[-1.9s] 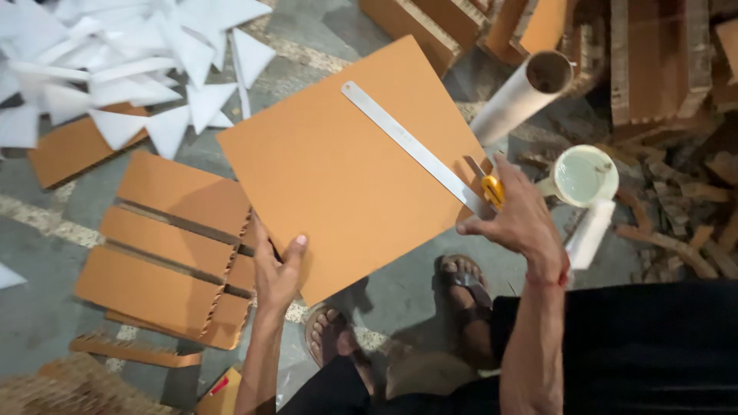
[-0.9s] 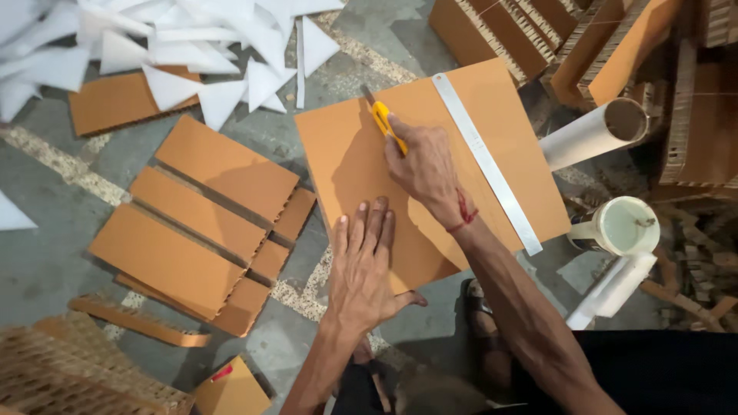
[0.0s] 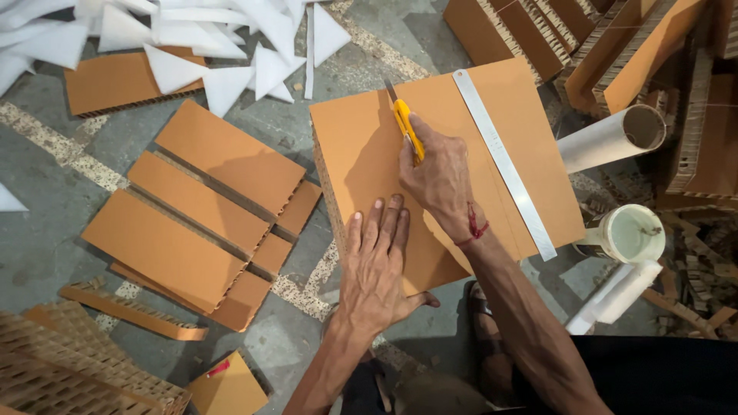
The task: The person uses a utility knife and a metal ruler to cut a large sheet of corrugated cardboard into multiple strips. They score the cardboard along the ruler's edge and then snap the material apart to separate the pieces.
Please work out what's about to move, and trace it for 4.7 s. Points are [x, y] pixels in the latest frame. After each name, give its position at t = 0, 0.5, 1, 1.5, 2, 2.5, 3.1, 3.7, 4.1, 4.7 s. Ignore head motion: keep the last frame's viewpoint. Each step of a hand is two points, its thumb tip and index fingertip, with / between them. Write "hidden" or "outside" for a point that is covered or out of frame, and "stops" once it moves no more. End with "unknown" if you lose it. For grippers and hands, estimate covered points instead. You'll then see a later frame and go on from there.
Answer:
yellow utility knife: [407, 124] [407, 123] [403, 122] [402, 117] [408, 164] [444, 272] [444, 298] [439, 310] [502, 380] [548, 290]
metal ruler: [504, 165] [504, 165] [504, 165] [504, 165] [504, 165] [504, 165] [504, 165] [504, 165] [504, 165] [479, 173]
left hand: [437, 307]/[401, 210] [437, 309]/[400, 214] [415, 320]/[399, 217] [428, 292]/[400, 214] [428, 293]/[398, 211] [427, 291]/[398, 211] [420, 294]/[395, 214] [414, 297]/[397, 214] [416, 297]/[415, 221] [453, 243]/[418, 192]
right hand: [407, 139]/[410, 114] [408, 139]/[411, 116] [408, 136]/[403, 120] [405, 132]/[400, 113] [415, 181]/[406, 156] [449, 300]/[448, 262] [445, 337]/[453, 299] [437, 345]/[447, 307] [499, 391]/[517, 353] [525, 271]/[521, 284]

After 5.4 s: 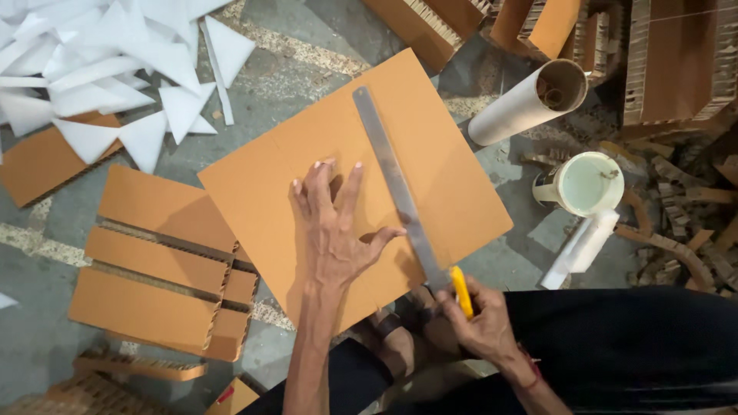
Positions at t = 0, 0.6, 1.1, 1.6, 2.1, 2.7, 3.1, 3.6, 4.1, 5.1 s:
yellow utility knife: [461, 292] [474, 246] [384, 137] [370, 118] [364, 112] [414, 211] [454, 273] [469, 305] [488, 332] [417, 250]
metal ruler: [401, 193] [384, 191] [382, 185] [383, 178] [383, 186] [367, 171] [364, 172] [369, 179] [378, 185] [348, 165]
left hand: [405, 230]/[356, 169] [392, 222]/[380, 173] [410, 224]/[348, 159] [409, 222]/[369, 167] [421, 288]/[380, 202] [410, 286]/[377, 199] [411, 297]/[376, 200] [416, 291]/[378, 201] [418, 294]/[379, 201] [365, 246]/[293, 184]
right hand: [441, 298]/[446, 298] [457, 263]/[468, 226] [385, 154]/[382, 121] [376, 135]/[361, 107] [368, 119]/[357, 98] [416, 219]/[402, 190] [461, 294]/[451, 252] [460, 302]/[459, 272] [482, 336]/[484, 304] [396, 251]/[400, 237]

